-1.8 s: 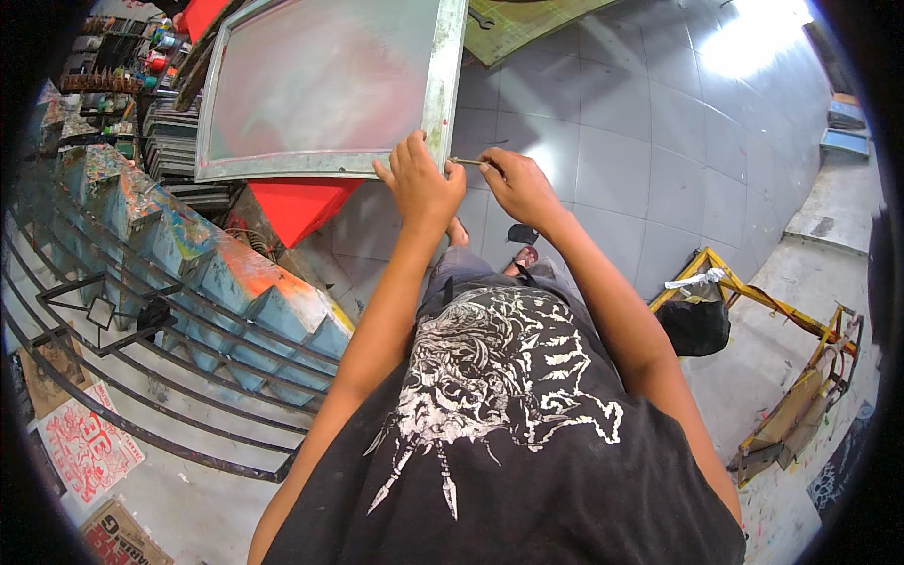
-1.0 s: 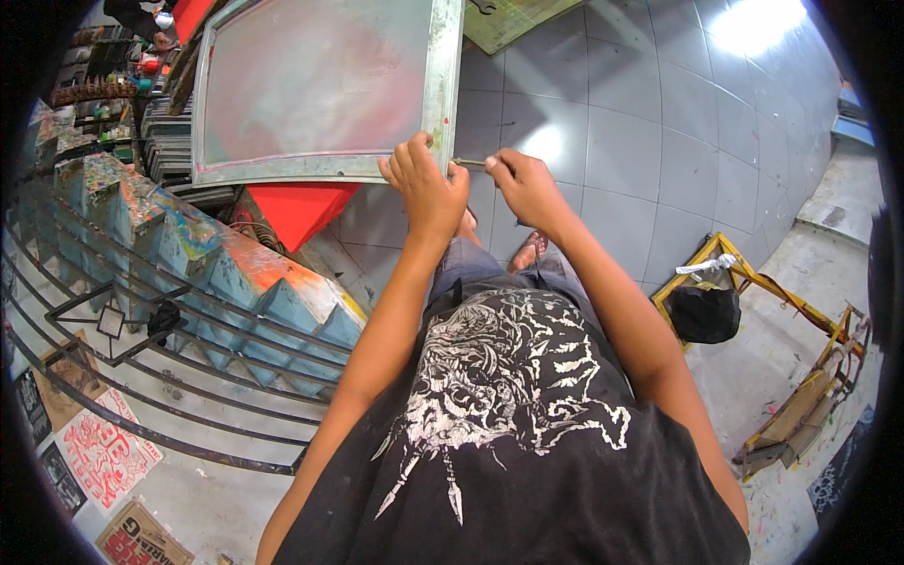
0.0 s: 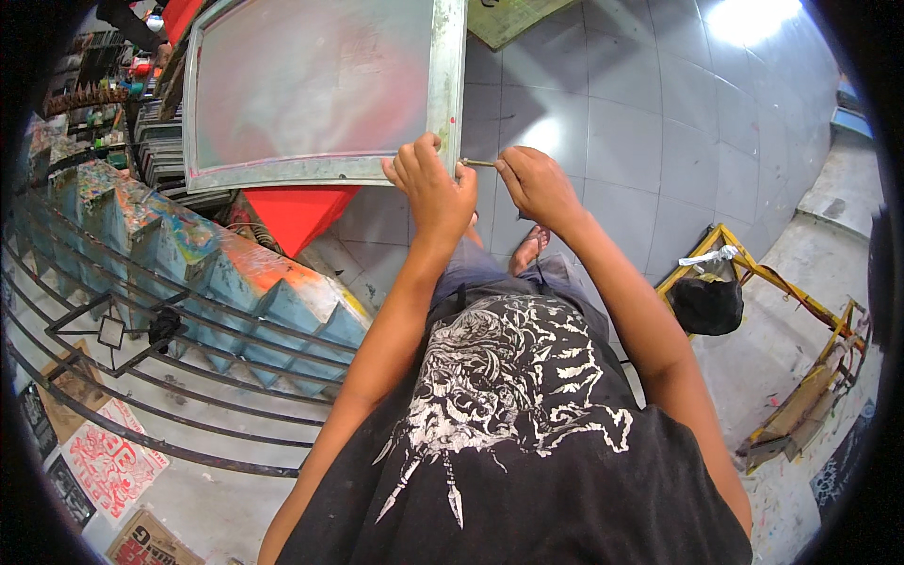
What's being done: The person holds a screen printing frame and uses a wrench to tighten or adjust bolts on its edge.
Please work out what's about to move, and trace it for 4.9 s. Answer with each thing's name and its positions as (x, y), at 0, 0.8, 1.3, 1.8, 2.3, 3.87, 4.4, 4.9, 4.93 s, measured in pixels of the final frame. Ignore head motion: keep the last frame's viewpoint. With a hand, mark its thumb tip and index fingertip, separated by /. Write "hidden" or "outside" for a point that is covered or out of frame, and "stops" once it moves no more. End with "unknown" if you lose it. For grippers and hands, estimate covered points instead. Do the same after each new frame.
long metal bolt: (480, 162) (481, 162) (482, 162) (482, 162) (482, 165) (495, 191) (495, 191) (488, 187) (487, 187)
left hand: (460, 167)/(437, 138) (462, 165)/(438, 136) (463, 166)/(441, 138) (465, 168)/(444, 140) (463, 169)/(438, 142) (476, 183)/(444, 143) (478, 196)/(446, 155) (456, 219)/(425, 222) (463, 218)/(437, 221)
right hand: (497, 163)/(509, 167) (496, 155)/(500, 182) (501, 159)/(505, 176) (500, 160)/(512, 174) (497, 164)/(507, 180) (538, 104)/(547, 100) (502, 3)/outside (507, 12)/(517, 9) (509, 11)/(520, 8)

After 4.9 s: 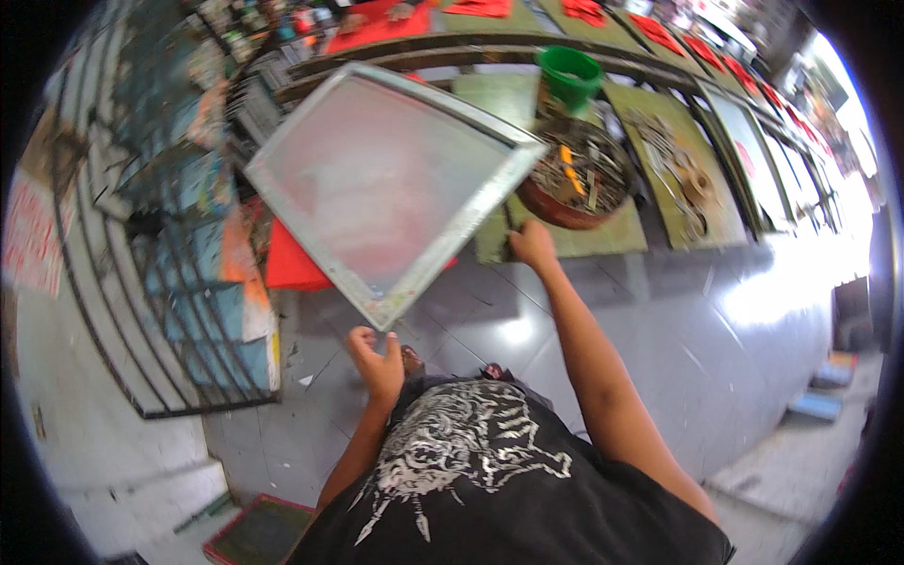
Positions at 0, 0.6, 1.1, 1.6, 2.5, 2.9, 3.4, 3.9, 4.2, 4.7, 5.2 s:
open-ended steel wrench: (510, 222) (511, 237) (528, 263) (519, 262) (434, 309) (439, 307) (459, 309) (494, 292) (480, 324) (474, 337) (467, 336)
left hand: (387, 338)/(372, 329) (409, 319)/(410, 321) (416, 314)/(418, 319) (413, 315)/(420, 315) (413, 318)/(414, 321) (414, 315)/(415, 319) (413, 319)/(418, 323) (409, 318)/(413, 321) (398, 316)/(406, 314) stops
right hand: (506, 232)/(516, 233) (523, 248)/(525, 254) (541, 277)/(538, 284) (532, 281)/(530, 283) (464, 309)/(462, 303) (468, 309)/(464, 302) (484, 313)/(482, 307) (513, 304)/(510, 307) (501, 334)/(499, 337) (496, 343)/(497, 347) (492, 338)/(494, 341)

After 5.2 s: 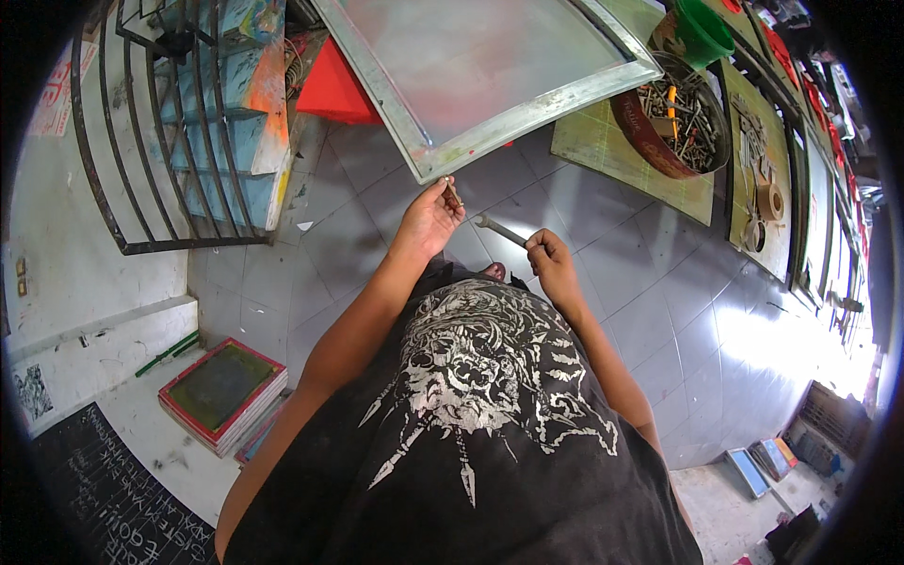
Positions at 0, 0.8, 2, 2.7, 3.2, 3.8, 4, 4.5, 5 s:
open-ended steel wrench: (506, 233) (506, 231) (510, 233) (507, 207) (481, 187) (543, 185) (601, 163) (614, 128) (622, 134)
left hand: (440, 180)/(449, 182) (454, 191)/(464, 193) (439, 182)/(449, 183) (427, 185)/(410, 172) (425, 189)/(416, 165) (437, 184)/(436, 151) stops
right hand: (530, 246)/(530, 250) (531, 246)/(533, 253) (533, 247)/(535, 256) (528, 224)/(534, 227) (503, 204)/(512, 203) (562, 206)/(565, 209) (609, 184)/(605, 191) (623, 147)/(633, 150) (480, 207)/(461, 219)

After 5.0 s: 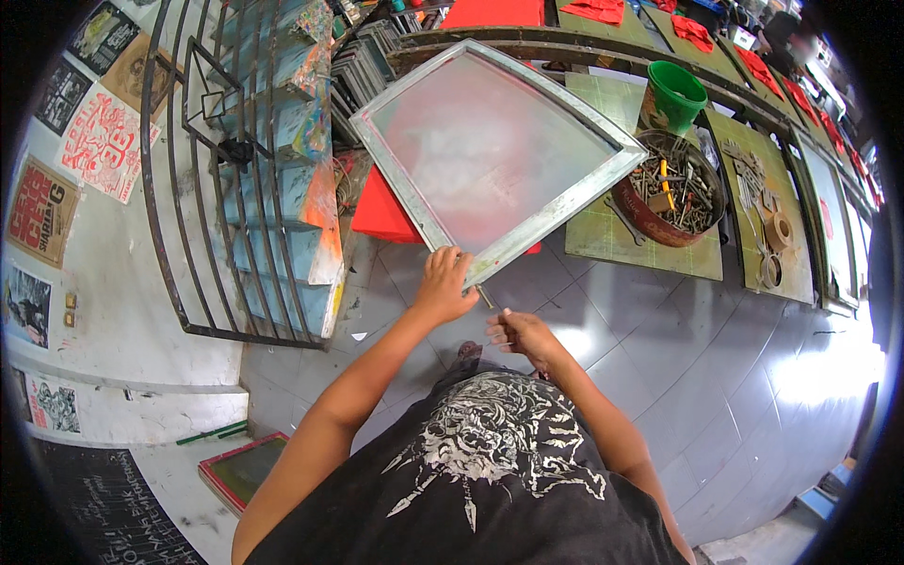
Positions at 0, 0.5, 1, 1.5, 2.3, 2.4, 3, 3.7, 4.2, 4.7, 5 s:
left hand: (472, 288)/(468, 259) (474, 289)/(472, 258) (474, 289)/(474, 256) (475, 289)/(474, 256) (476, 286)/(473, 262) (476, 286)/(473, 262) (474, 286)/(473, 260) (473, 287)/(473, 259) (474, 288)/(474, 260) (473, 289)/(473, 256) (454, 298)/(454, 259)
right hand: (509, 309)/(495, 322) (494, 311)/(484, 324) (494, 304)/(488, 317) (492, 304)/(489, 317) (493, 305)/(486, 316) (492, 306)/(486, 316) (486, 308)/(495, 313) (484, 313)/(487, 316) (485, 316)/(484, 318) (485, 314)/(495, 318) (494, 306)/(494, 323)

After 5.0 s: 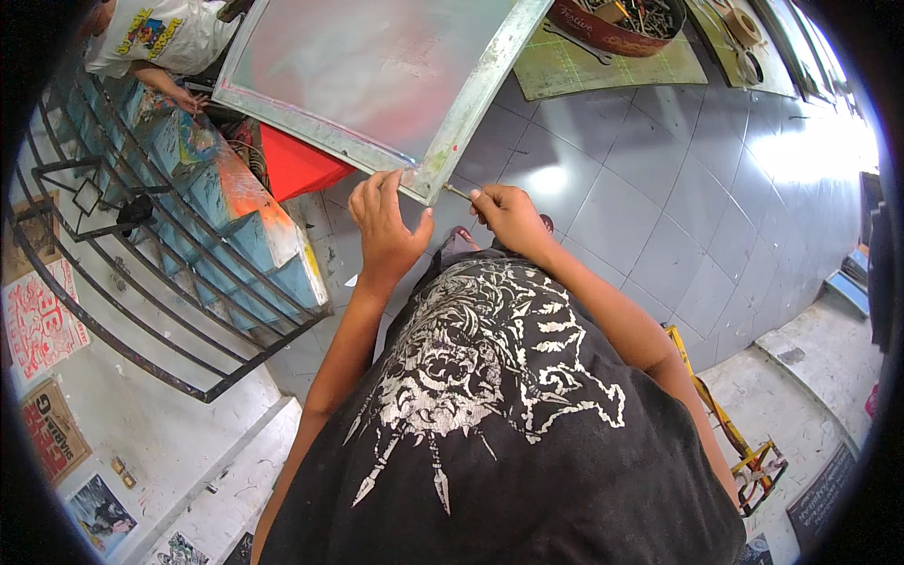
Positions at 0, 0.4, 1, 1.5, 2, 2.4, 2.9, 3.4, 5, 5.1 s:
left hand: (424, 212)/(400, 171) (434, 226)/(432, 196) (442, 226)/(436, 196) (449, 228)/(437, 190) (451, 226)/(439, 187) (452, 225)/(439, 186) (454, 224)/(443, 187) (453, 221)/(441, 189) stops

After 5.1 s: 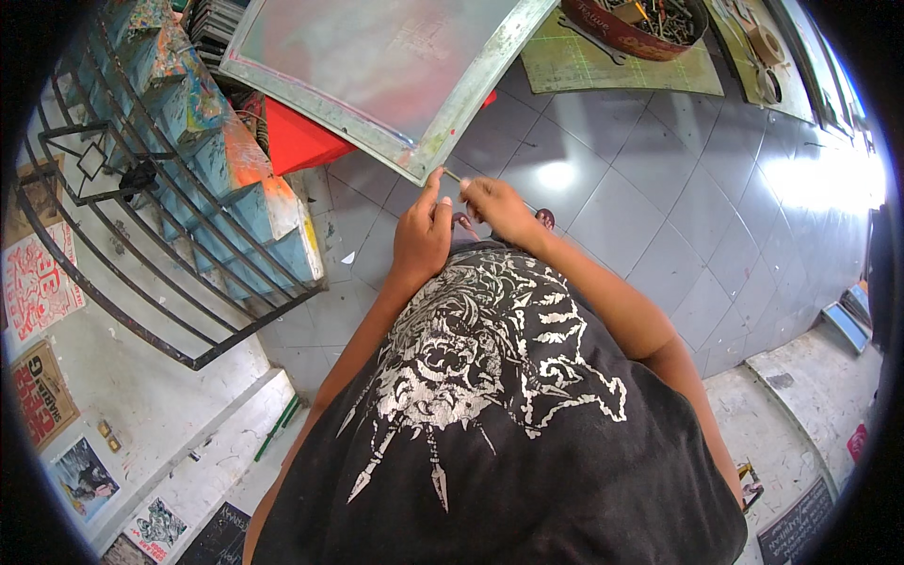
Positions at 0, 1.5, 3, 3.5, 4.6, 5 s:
left hand: (444, 202)/(438, 171) (444, 194)/(438, 173) (448, 193)/(436, 171) (457, 214)/(430, 177) (458, 208)/(443, 177) (462, 207)/(443, 176)

